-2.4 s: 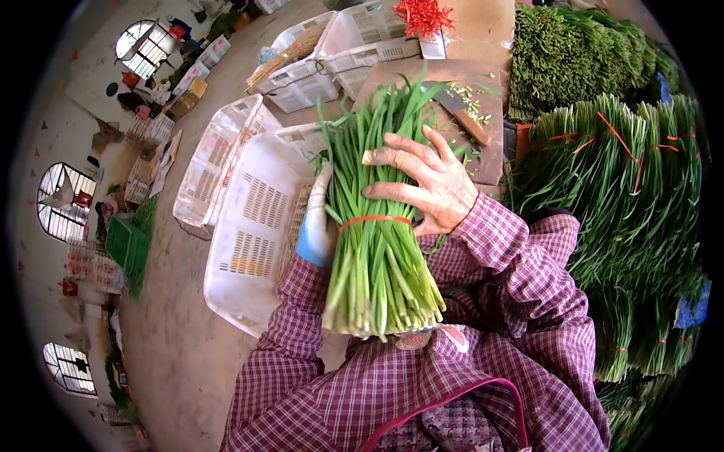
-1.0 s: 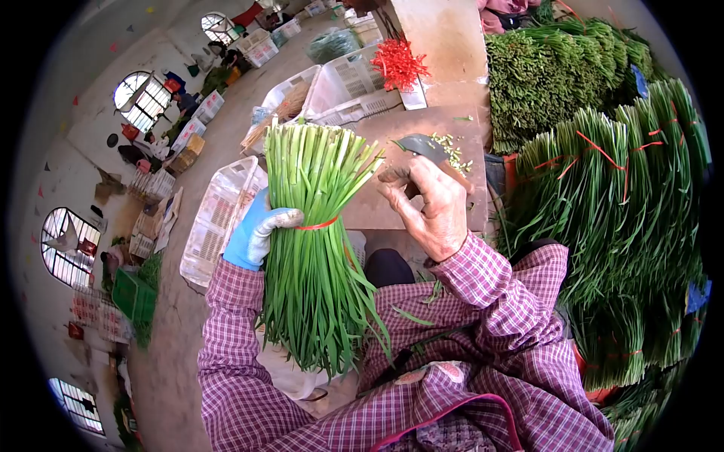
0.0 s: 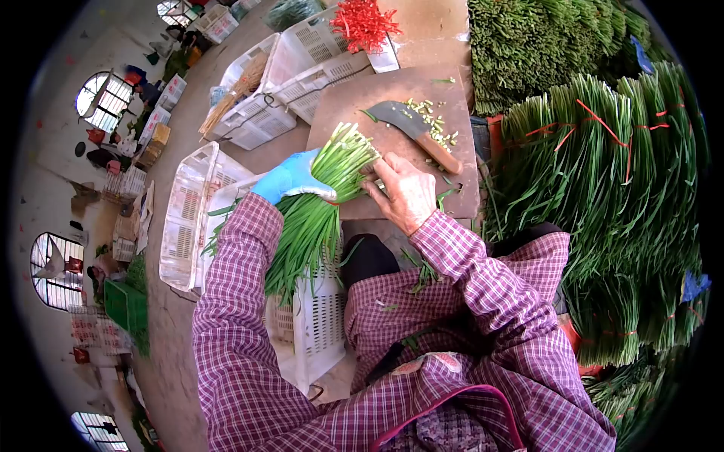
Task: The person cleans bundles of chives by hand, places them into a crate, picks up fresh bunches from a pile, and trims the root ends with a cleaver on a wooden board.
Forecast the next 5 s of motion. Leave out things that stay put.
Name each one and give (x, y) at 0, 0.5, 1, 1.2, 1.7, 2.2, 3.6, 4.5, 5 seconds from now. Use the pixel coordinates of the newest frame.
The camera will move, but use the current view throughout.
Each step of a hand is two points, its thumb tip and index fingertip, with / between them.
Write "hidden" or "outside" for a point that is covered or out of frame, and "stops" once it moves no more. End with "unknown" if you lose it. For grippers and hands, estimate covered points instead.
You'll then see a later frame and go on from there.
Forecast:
cleaver with wooden handle: (416, 131) (416, 131) (416, 131) (416, 131) (419, 132) (406, 142) (390, 170) (385, 170) (403, 147)
left hand: (331, 196)/(336, 157) (335, 200)/(342, 166) (358, 198)/(329, 144) (359, 198)/(332, 144) (371, 196)/(346, 151) (372, 191)/(347, 156) (372, 188)/(347, 153) (368, 188)/(351, 156) (364, 194)/(337, 136)
right hand: (367, 183)/(376, 175) (392, 129)/(399, 126) (364, 131)/(372, 127) (417, 111)/(431, 106) (438, 160)/(443, 140) (417, 186)/(426, 172) (413, 208)/(427, 201) (397, 203)/(408, 197) (428, 184)/(429, 166)

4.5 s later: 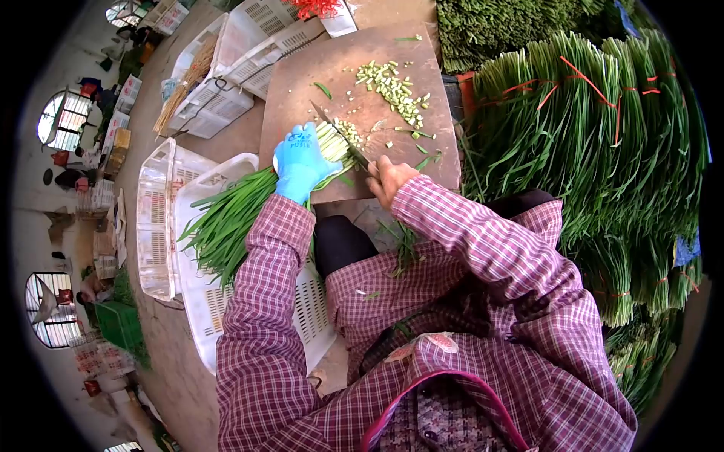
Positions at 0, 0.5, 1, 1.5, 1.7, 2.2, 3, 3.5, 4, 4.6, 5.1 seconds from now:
chive bundle with red tie: (277, 186) (291, 186) (281, 206) (286, 273) (280, 290) (295, 295) (281, 305) (294, 293) (289, 284) stops
cleaver with wooden handle: (351, 145) (368, 116) stops
left hand: (335, 166)/(311, 132) (330, 174)/(292, 113) (297, 213)/(279, 161) (299, 286)/(263, 239) (301, 303)/(261, 263) (309, 309)/(284, 270) (314, 304)/(300, 261) (303, 308)/(267, 271) (300, 307)/(258, 263) (295, 308)/(253, 257) (300, 304)/(266, 253)
right hand: (369, 181)/(380, 171) (401, 155)/(400, 135) (328, 185)/(312, 145) (374, 232)/(366, 207) (350, 305)/(329, 282) (379, 250)/(378, 230) (330, 258)/(350, 238) (392, 209)/(394, 181) (357, 265)/(333, 249) (377, 235)/(372, 220) (377, 222)/(380, 227)

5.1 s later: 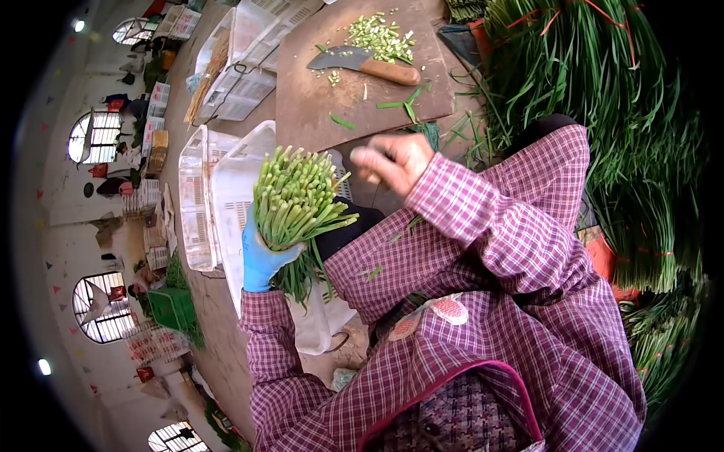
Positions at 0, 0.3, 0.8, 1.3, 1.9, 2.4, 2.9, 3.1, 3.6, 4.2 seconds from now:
chive bundle with red tie: (292, 220) (294, 220) (302, 218) (308, 218) (307, 219) (310, 216) (300, 221) (306, 216) stops
left hand: (303, 244)/(271, 198) (306, 243)/(271, 195) (312, 242)/(271, 197) (315, 240)/(273, 196) (316, 238)/(274, 195) (320, 241)/(281, 200) (321, 233)/(288, 186) stops
right hand: (357, 150)/(368, 158) (345, 219)/(358, 205) (389, 251)/(367, 220) (412, 232)/(391, 203) (392, 249)/(362, 207) (401, 215)/(386, 201) (370, 199)/(324, 176) (455, 185)/(442, 164) (386, 179)/(395, 162) (348, 172)/(356, 162)

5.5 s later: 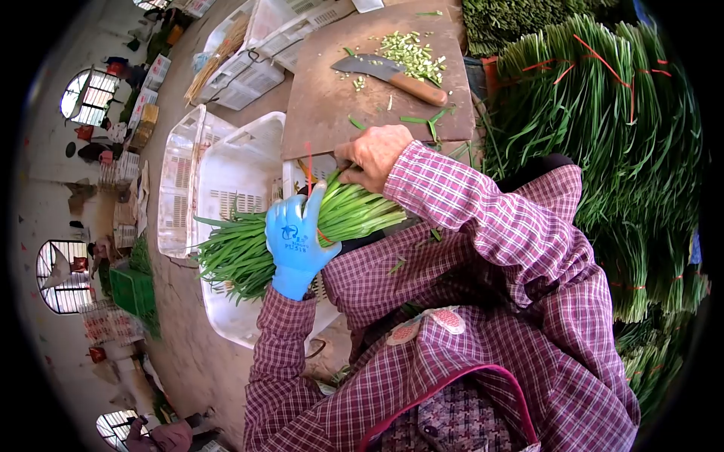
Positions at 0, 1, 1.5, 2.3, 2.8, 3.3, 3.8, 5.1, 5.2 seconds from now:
chive bundle with red tie: (305, 232) (308, 219) (203, 233) (250, 260) (283, 262) (300, 259) (304, 259) stops
single chive stalk: hidden hidden hidden hidden hidden hidden hidden (357, 111) (392, 84)
left hand: (333, 240)/(322, 184) (323, 235)/(296, 182) (214, 245)/(183, 214) (225, 262)/(234, 227) (265, 250)/(278, 212) (275, 253)/(293, 215) (277, 251)/(299, 216) (283, 250)/(295, 220) (279, 250)/(293, 220)
right hand: (345, 182)/(351, 165) (369, 120)/(390, 123) (362, 218)/(370, 208) (351, 191)/(363, 189) (279, 192)/(286, 159) (297, 147)/(308, 136) (303, 200)/(320, 191) (413, 20)/(398, 26) outside

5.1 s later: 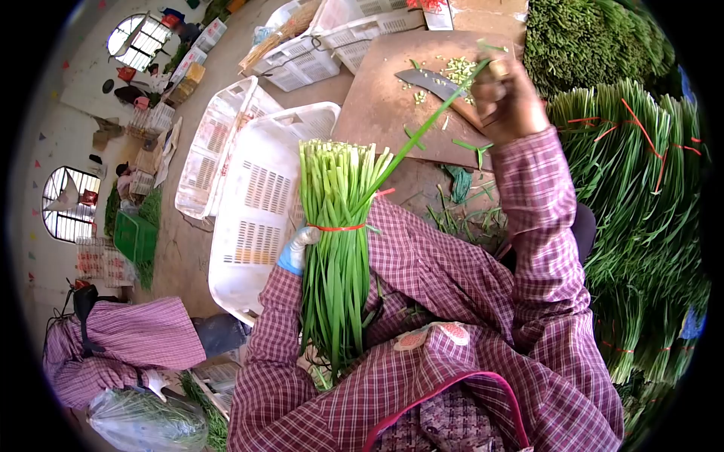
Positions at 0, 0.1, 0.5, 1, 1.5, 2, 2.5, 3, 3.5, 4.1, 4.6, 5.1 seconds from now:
chive bundle with red tie: (337, 243) (335, 244) (326, 241) (326, 239) (334, 237) (342, 239) (320, 225) (306, 220) (305, 224) stops
single chive stalk: (428, 124) (462, 108) hidden hidden hidden hidden hidden hidden hidden hidden hidden hidden
left hand: (314, 235)/(330, 209) (310, 233)/(329, 209) (302, 230)/(327, 210) (293, 218)/(322, 200) (311, 217)/(328, 192) (317, 222)/(335, 206) (293, 202)/(322, 176) (266, 198)/(308, 171) (262, 202)/(302, 165) (260, 201)/(296, 168) (262, 205)/(288, 168) (260, 207)/(302, 174)
right hand: (496, 58)/(482, 59) (564, 48)/(552, 43) (437, 180)/(449, 172) (375, 233)/(376, 233) (358, 194)/(365, 177) (409, 85)/(418, 81) (347, 230)/(350, 219) (339, 235)/(340, 207) (344, 235)/(341, 222) (327, 242)/(333, 224) (343, 257)/(356, 246) (331, 235)/(338, 215)

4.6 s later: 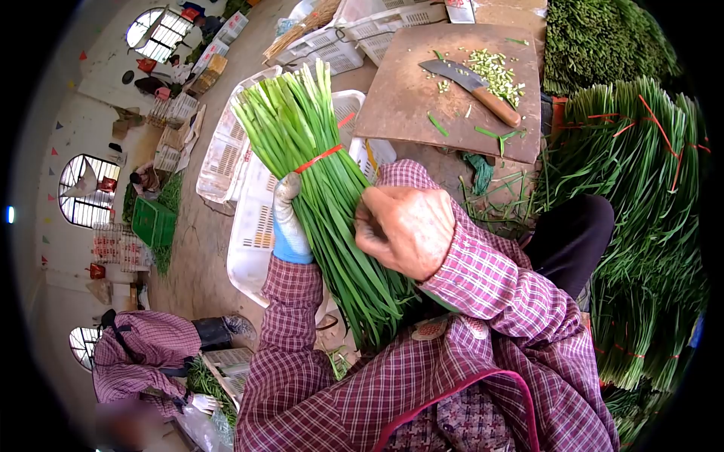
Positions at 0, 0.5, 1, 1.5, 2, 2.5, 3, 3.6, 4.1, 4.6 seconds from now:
chive bundle with red tie: (326, 198) (326, 198) (326, 198) (327, 199) (328, 196) (330, 198) (304, 152) (367, 163) (361, 146) (351, 148)
left hand: (289, 176)/(315, 144) (287, 178)/(329, 150) (286, 178)/(320, 144) (291, 179)/(321, 142) (290, 180)/(324, 144) (296, 180)/(329, 142) (353, 199)/(398, 115) (366, 241)/(394, 184) (316, 169)/(340, 159) (314, 184)/(320, 170)
right hand: (367, 229)/(380, 219) (357, 205)/(365, 186) (368, 199)/(359, 181) (363, 212)/(359, 195) (370, 220)/(375, 205) (370, 222)/(380, 211) (476, 86)/(471, 37) (420, 227)/(403, 199) (387, 249)/(382, 201) (393, 131)/(392, 122)

